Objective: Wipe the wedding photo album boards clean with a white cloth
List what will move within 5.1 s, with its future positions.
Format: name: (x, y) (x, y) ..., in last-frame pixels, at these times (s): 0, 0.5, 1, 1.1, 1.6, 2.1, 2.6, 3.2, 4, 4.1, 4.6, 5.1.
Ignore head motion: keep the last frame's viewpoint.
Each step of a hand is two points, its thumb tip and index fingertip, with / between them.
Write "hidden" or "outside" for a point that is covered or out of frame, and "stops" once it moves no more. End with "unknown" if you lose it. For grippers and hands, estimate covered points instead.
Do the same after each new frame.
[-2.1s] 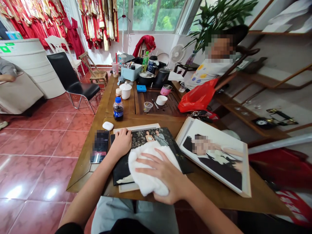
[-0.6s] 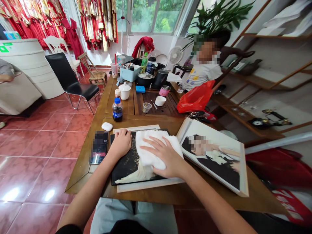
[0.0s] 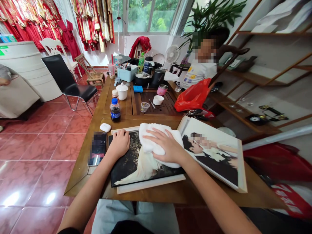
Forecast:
white cloth: (160, 143) (169, 156) (166, 143) (165, 142) (176, 164) (164, 145) (165, 161) (158, 161) (153, 159) (153, 165) (159, 145) (146, 172)
right hand: (154, 153)/(143, 138) (164, 171)/(150, 150) (158, 153)/(148, 138) (157, 150)/(148, 136) (167, 174)/(155, 153) (155, 155)/(146, 139) (159, 176)/(145, 154) (155, 180)/(139, 157) (151, 180)/(133, 158) (155, 189)/(133, 165) (152, 156)/(141, 141) (149, 204)/(124, 176)

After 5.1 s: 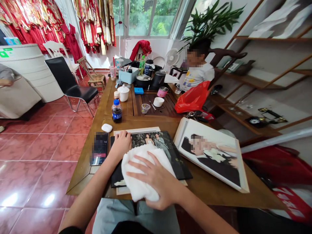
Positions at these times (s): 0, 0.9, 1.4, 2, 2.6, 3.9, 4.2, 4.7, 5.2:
white cloth: (147, 172) (182, 169) (141, 178) (183, 175) (165, 141) (163, 152) (166, 167) (154, 145) (159, 165)
right hand: (150, 203)/(125, 175) (176, 190)/(158, 165) (137, 216)/(119, 179) (175, 197)/(157, 169) (156, 148)/(148, 136) (155, 164)/(145, 146) (162, 187)/(145, 162) (146, 155)/(137, 140) (155, 185)/(138, 161)

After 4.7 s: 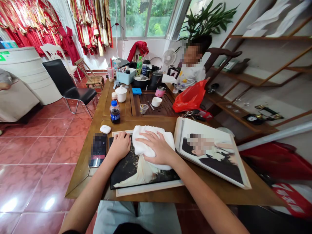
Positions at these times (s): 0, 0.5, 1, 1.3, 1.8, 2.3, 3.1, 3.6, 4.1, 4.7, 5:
white cloth: (153, 145) (158, 165) (151, 145) (156, 162) (179, 167) (136, 184) (165, 171) (156, 172) (161, 171) (169, 170) (171, 168)
right hand: (145, 156)/(136, 141) (154, 186)/(137, 162) (142, 157)/(134, 141) (149, 181)/(135, 159) (166, 176)/(156, 157) (125, 220)/(112, 181) (155, 191)/(142, 166) (149, 195)/(135, 169) (150, 194)/(138, 168) (159, 188)/(146, 166) (158, 184)/(147, 163)

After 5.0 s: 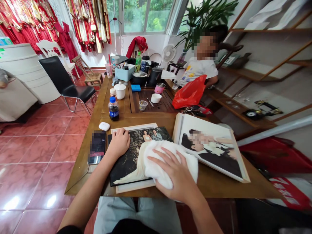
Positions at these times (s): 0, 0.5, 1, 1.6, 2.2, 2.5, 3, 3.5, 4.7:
white cloth: (170, 164) (156, 165) (155, 159) (166, 149) (163, 142) (152, 139) (164, 137) (174, 154) (170, 157)
right hand: (157, 180)/(147, 159) (147, 185)/(135, 162) (145, 174)/(135, 154) (153, 156)/(146, 142) (151, 148)/(145, 137) (141, 148)/(136, 135) (151, 141)/(146, 131) (160, 160)/(153, 146) (158, 166)/(149, 151)

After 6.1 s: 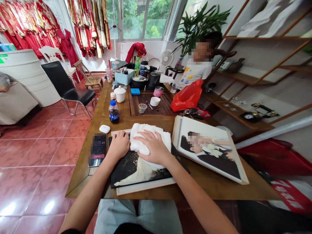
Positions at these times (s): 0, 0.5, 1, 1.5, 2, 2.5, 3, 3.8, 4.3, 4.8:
white cloth: (150, 142) (152, 154) (152, 155) (147, 171) (146, 173) (173, 167) (147, 173) (148, 162) (168, 153) (154, 150)
right hand: (139, 153)/(134, 140) (140, 165)/(134, 149) (139, 165)/(133, 148) (133, 197)/(125, 169) (136, 201)/(125, 172) (157, 180)/(149, 160) (135, 199)/(126, 171) (133, 176)/(128, 156) (152, 157)/(148, 145) (139, 161)/(134, 146)

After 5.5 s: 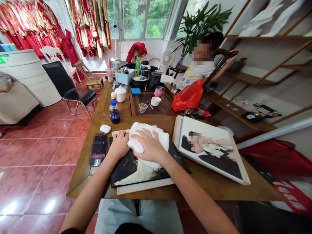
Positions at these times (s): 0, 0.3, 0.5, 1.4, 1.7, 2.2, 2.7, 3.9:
white cloth: (149, 142) (166, 140) (168, 140) (175, 158) (174, 157) (176, 145) (166, 138) (159, 145)
left hand: (129, 140)/(130, 137) (129, 137)/(130, 137) (129, 137)/(129, 136) (139, 133)/(130, 137) (138, 131)/(130, 137) (130, 130)/(126, 140) (122, 134)/(124, 142) (117, 142)/(117, 153)
right hand: (135, 152)/(131, 137) (151, 143)/(148, 133) (154, 145)/(151, 134) (158, 165)/(153, 149) (159, 165)/(152, 149) (161, 158)/(152, 141) (157, 149)/(147, 137) (150, 156)/(143, 144)

